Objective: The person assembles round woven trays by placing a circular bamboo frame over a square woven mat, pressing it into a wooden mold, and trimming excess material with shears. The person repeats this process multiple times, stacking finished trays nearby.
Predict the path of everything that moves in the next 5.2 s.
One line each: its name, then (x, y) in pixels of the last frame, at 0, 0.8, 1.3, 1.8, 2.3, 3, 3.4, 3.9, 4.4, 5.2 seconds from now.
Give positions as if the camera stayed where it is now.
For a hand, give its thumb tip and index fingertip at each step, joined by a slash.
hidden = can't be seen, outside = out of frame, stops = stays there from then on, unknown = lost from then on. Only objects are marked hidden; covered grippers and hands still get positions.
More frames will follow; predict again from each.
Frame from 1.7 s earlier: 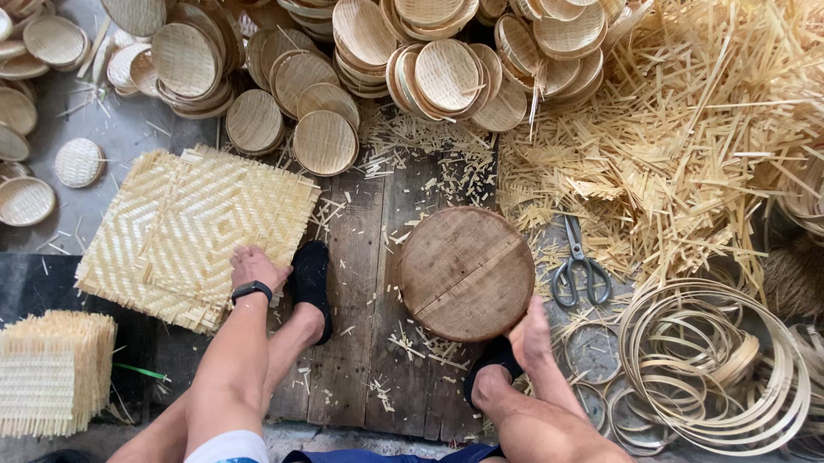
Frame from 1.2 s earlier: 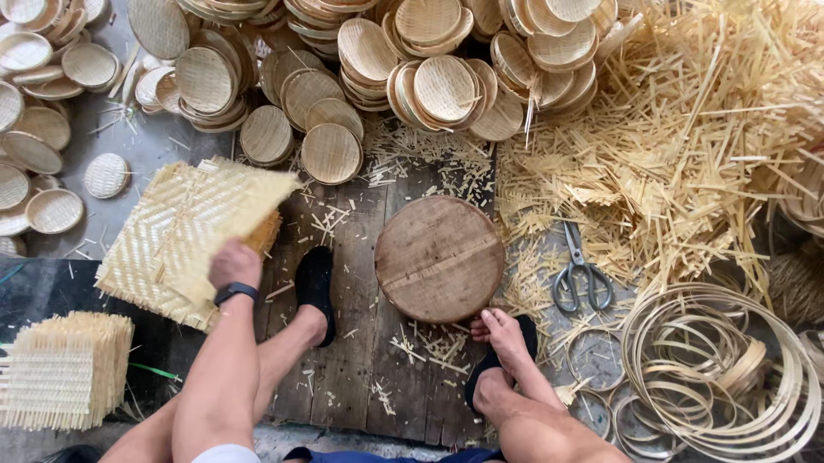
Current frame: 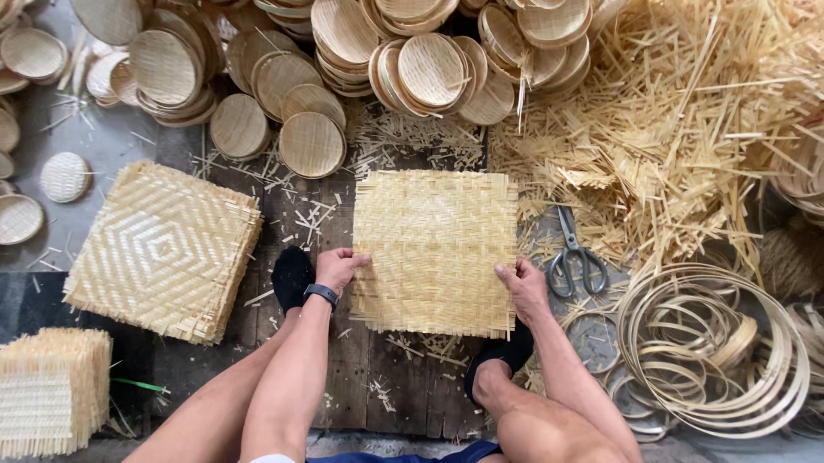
woven bamboo mat: (435, 252) (432, 256) (433, 254) (434, 250) (453, 253) (428, 267) (432, 254) (446, 269) stops
circular bamboo hoop: hidden hidden hidden hidden hidden (754, 393) (767, 397) (670, 324) (504, 234) (487, 305)
left hand: (367, 257)/(362, 256) (370, 256)/(363, 263) (366, 265)/(356, 269) (367, 266)/(353, 270) (387, 291)/(379, 294) (378, 290)/(359, 271) (367, 265)/(327, 246) (508, 282)/(509, 239) (364, 218)/(384, 236) (422, 273)/(429, 288)
right hand: (496, 267)/(498, 264) (492, 273)/(498, 279) (437, 310)/(437, 266) (436, 310)/(434, 266) (439, 312)/(440, 271) (656, 397)/(682, 398) (719, 434)/(713, 431) outside/(821, 351) (657, 222)/(636, 195) (510, 277)/(550, 220)

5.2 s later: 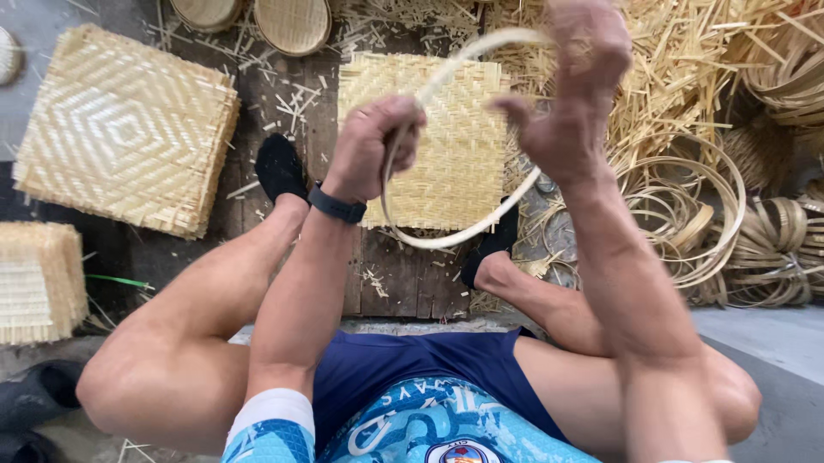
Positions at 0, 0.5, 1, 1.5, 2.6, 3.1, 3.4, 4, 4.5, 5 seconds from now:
circular bamboo hoop: (474, 139) (493, 204) (486, 169) (449, 127) (410, 146) (418, 146) (419, 146) (418, 150) (431, 148) (427, 152)
left hand: (405, 108)/(412, 127) (432, 76)/(433, 157) (413, 93)/(431, 118) (340, 56)/(346, 87) (337, 143)/(335, 140) (347, 146)/(342, 141) (347, 151)/(341, 142) (362, 110)/(349, 111) (425, 74)/(423, 76) (424, 74)/(414, 92)
right hand: (501, 101)/(550, 28) (427, 151)/(484, 133) (514, 76)/(526, 54) (572, 79)/(542, 93) (482, 142)/(484, 131) (490, 142)/(491, 131) (489, 146)/(491, 135) (480, 153)/(478, 135) (392, 211)/(388, 174) (439, 76)/(439, 88)

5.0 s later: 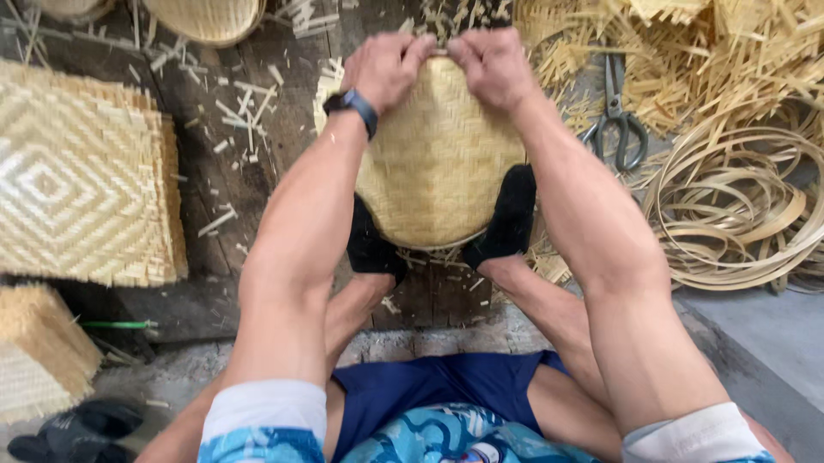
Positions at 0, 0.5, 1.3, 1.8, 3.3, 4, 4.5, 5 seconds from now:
woven bamboo mat: (435, 148) (436, 146) (436, 158) (419, 144) (423, 179) (417, 186) (412, 170) (412, 173)
circular bamboo hoop: (438, 150) (437, 147) (440, 158) (419, 145) (423, 179) (417, 186) (412, 170) (412, 173)
metal shears: (615, 118) (615, 118) (615, 118) (615, 118) (615, 118) (584, 135) (566, 205) (520, 162)
left hand: (426, 48)/(414, 69) (422, 40)/(407, 63) (336, 97)/(347, 129) (295, 131)/(298, 131) (412, 209)/(365, 184) (471, 183)/(400, 147) (462, 203)/(444, 147) (455, 209)/(446, 151)
right hand: (448, 52)/(450, 67) (501, 57)/(493, 99) (365, 79)/(399, 75) (674, 189)/(690, 179) (443, 186)/(432, 141) (566, 172)/(597, 154) (546, 215)/(564, 205) (520, 174)/(547, 172)

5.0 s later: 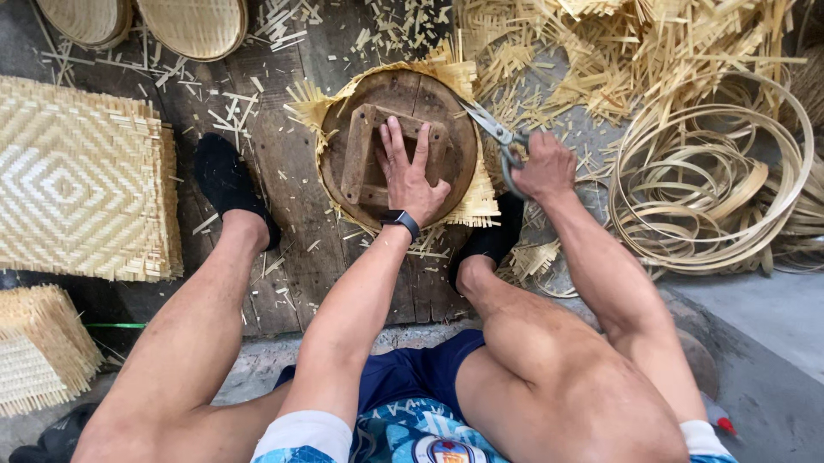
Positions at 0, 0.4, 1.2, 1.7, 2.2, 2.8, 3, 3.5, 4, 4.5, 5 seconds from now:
round wooden mold: (399, 149) (406, 151) (402, 164) (404, 163) (402, 167) (401, 170) (395, 164) (399, 163) (397, 162) (395, 163) (386, 159)
woven bamboo mat: (399, 149) (404, 150) (398, 164) (401, 165) (400, 169) (399, 172) (392, 166) (396, 165) (394, 165) (392, 166) (384, 160)
circular bamboo hoop: (399, 149) (404, 150) (398, 164) (401, 165) (400, 169) (399, 172) (392, 166) (396, 165) (395, 164) (393, 166) (384, 160)
metal shears: (503, 139) (519, 138) (504, 134) (506, 132) (494, 126) (465, 119) (473, 115) (472, 119) (481, 126) stops
left hand: (443, 183)/(427, 122) (429, 203)/(443, 145) (420, 218)/(430, 159) (440, 209)/(418, 154) (427, 223)/(423, 163) (406, 229)/(423, 173) (412, 222)/(418, 175) (445, 168)/(389, 119) (439, 191)/(412, 124) (420, 219)/(435, 150) (431, 185)/(410, 138)
right hand: (505, 151)/(531, 147) (523, 146)/(540, 141) (521, 145)/(533, 140) (518, 140)/(530, 137) (507, 131)/(526, 123) (487, 128)/(506, 113) (492, 124)/(503, 121) (497, 130)/(509, 120) (492, 128)/(514, 127) (498, 137)/(511, 124) (490, 144)/(519, 142)

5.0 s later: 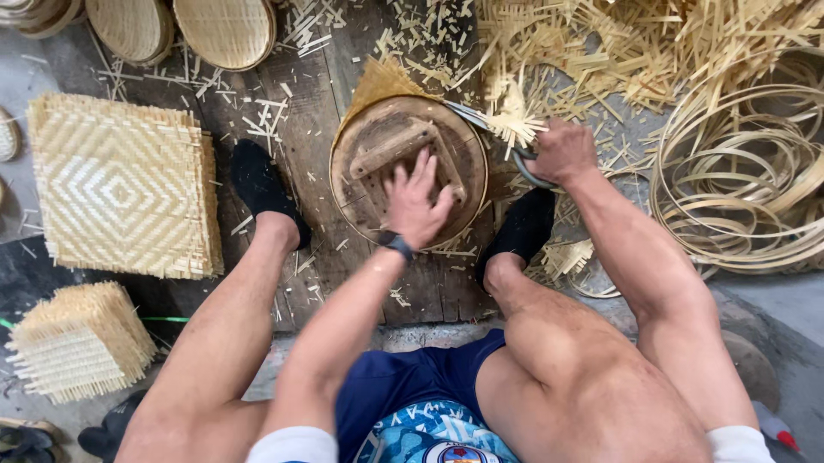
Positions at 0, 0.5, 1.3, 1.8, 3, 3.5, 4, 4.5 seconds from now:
round wooden mold: (409, 172) (417, 172) (421, 175) (417, 175) (425, 181) stops
circular bamboo hoop: (409, 172) (417, 172) (421, 175) (417, 175) (418, 184) (430, 179) (425, 181) (422, 176)
metal shears: (507, 134) (500, 128) (495, 125) (488, 120) (579, 156) (610, 108) (600, 105) (600, 105)
left hand: (457, 196)/(435, 149) (471, 198)/(434, 155) (456, 227)/(445, 175) (432, 237)/(446, 188) (425, 243)/(442, 201) (453, 114)/(453, 102) (481, 122)/(475, 112) (377, 119)/(373, 112)
right hand: (519, 151)/(551, 146) (516, 137)/(532, 128) (512, 135)/(534, 130) (515, 130)/(530, 122) (565, 160)/(571, 162) (570, 154)/(598, 139) (499, 177)/(503, 179) (496, 188)/(500, 186)

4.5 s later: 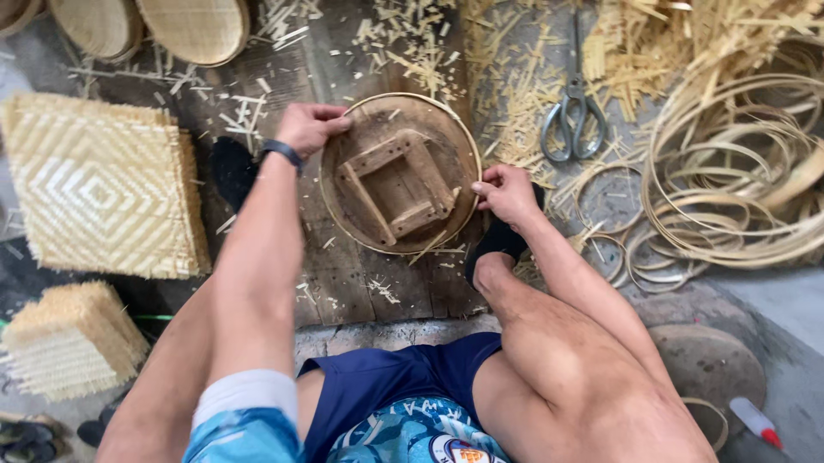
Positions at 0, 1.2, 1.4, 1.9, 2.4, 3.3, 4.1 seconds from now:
round wooden mold: (400, 174) (405, 152) (401, 153) (467, 157) (490, 182) (426, 134) (414, 114)
circular bamboo hoop: (400, 174) (407, 148) (403, 151) (421, 63) hidden hidden hidden
woven bamboo mat: (95, 189) (95, 189) (95, 189) (95, 189) (95, 189) (114, 204) (110, 181)
left hand: (350, 117)/(346, 110) (350, 203)/(350, 206) (348, 196)/(345, 198) (373, 141)/(351, 96) outside (213, 218)/(198, 223) (220, 194)/(176, 193)
right hand: (476, 184)/(480, 182) (478, 166)/(488, 151) (432, 183)/(442, 150) (509, 171)/(498, 138) (531, 199)/(512, 182) (488, 186)/(476, 170) (485, 186)/(476, 184)

